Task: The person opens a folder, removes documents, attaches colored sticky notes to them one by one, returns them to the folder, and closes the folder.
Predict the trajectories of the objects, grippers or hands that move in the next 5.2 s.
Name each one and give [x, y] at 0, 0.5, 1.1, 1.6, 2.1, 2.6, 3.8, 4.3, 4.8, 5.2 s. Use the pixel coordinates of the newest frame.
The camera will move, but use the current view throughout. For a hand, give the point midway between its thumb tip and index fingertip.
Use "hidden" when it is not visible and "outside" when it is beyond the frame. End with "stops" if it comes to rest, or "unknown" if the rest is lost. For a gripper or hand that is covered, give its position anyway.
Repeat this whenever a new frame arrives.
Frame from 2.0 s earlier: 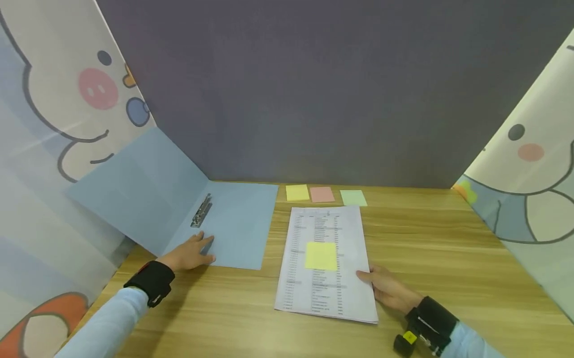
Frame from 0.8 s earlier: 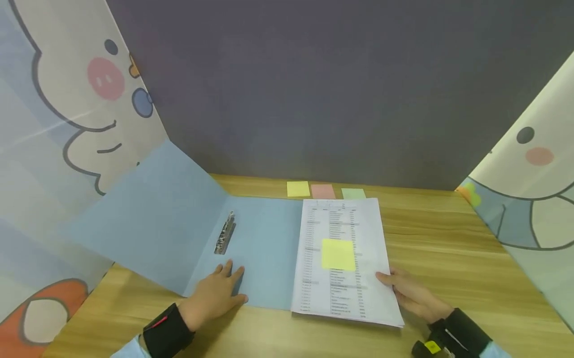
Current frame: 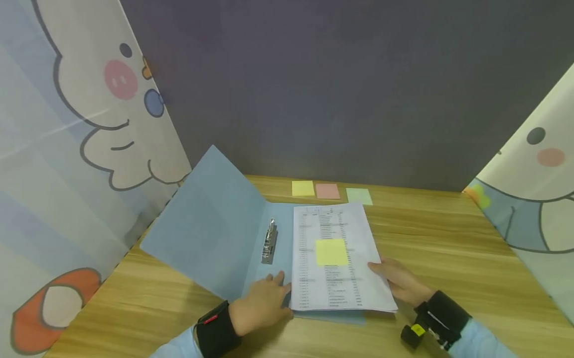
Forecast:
light blue folder: [257, 247] [255, 250] [255, 251] [267, 254] [277, 257] stops
stack of printed documents with yellow sticky note: [337, 256] [319, 250] [320, 249] [334, 255] [345, 260] [344, 260] [336, 263] stops
left hand: [291, 307] [246, 250] [227, 273] [251, 287] [279, 295] [289, 299] [294, 296] [290, 295] [289, 296] [291, 272]
right hand: [366, 265] [349, 262] [350, 261] [363, 268] [376, 273] [372, 273] [364, 277] [349, 261] [313, 269] [313, 270]

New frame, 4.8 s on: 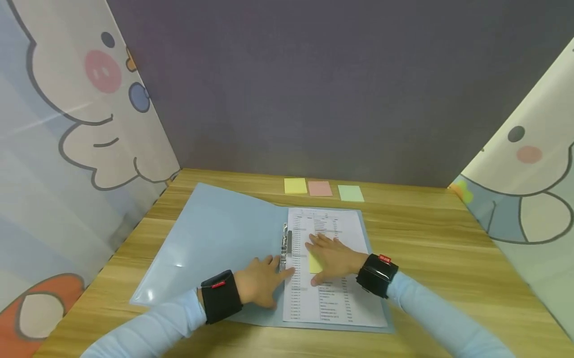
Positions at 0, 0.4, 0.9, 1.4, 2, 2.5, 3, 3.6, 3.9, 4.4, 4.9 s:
light blue folder: [273, 254] [274, 256] [273, 260] [273, 260] [272, 264] [272, 263] [273, 264] [273, 266] [273, 267] [272, 268] [273, 263]
left hand: [284, 296] [286, 271] [285, 227] [287, 229] [284, 257] [284, 256] [286, 247] [287, 253] [286, 255] [286, 257] [276, 251]

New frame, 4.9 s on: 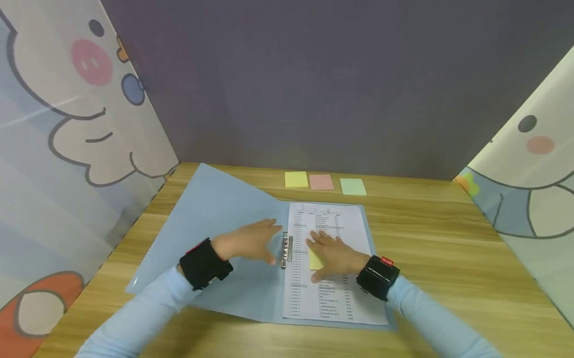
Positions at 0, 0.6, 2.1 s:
light blue folder: [273, 263] [273, 263] [258, 253]
left hand: [276, 248] [162, 188] [190, 180]
right hand: [308, 263] [308, 264] [345, 256]

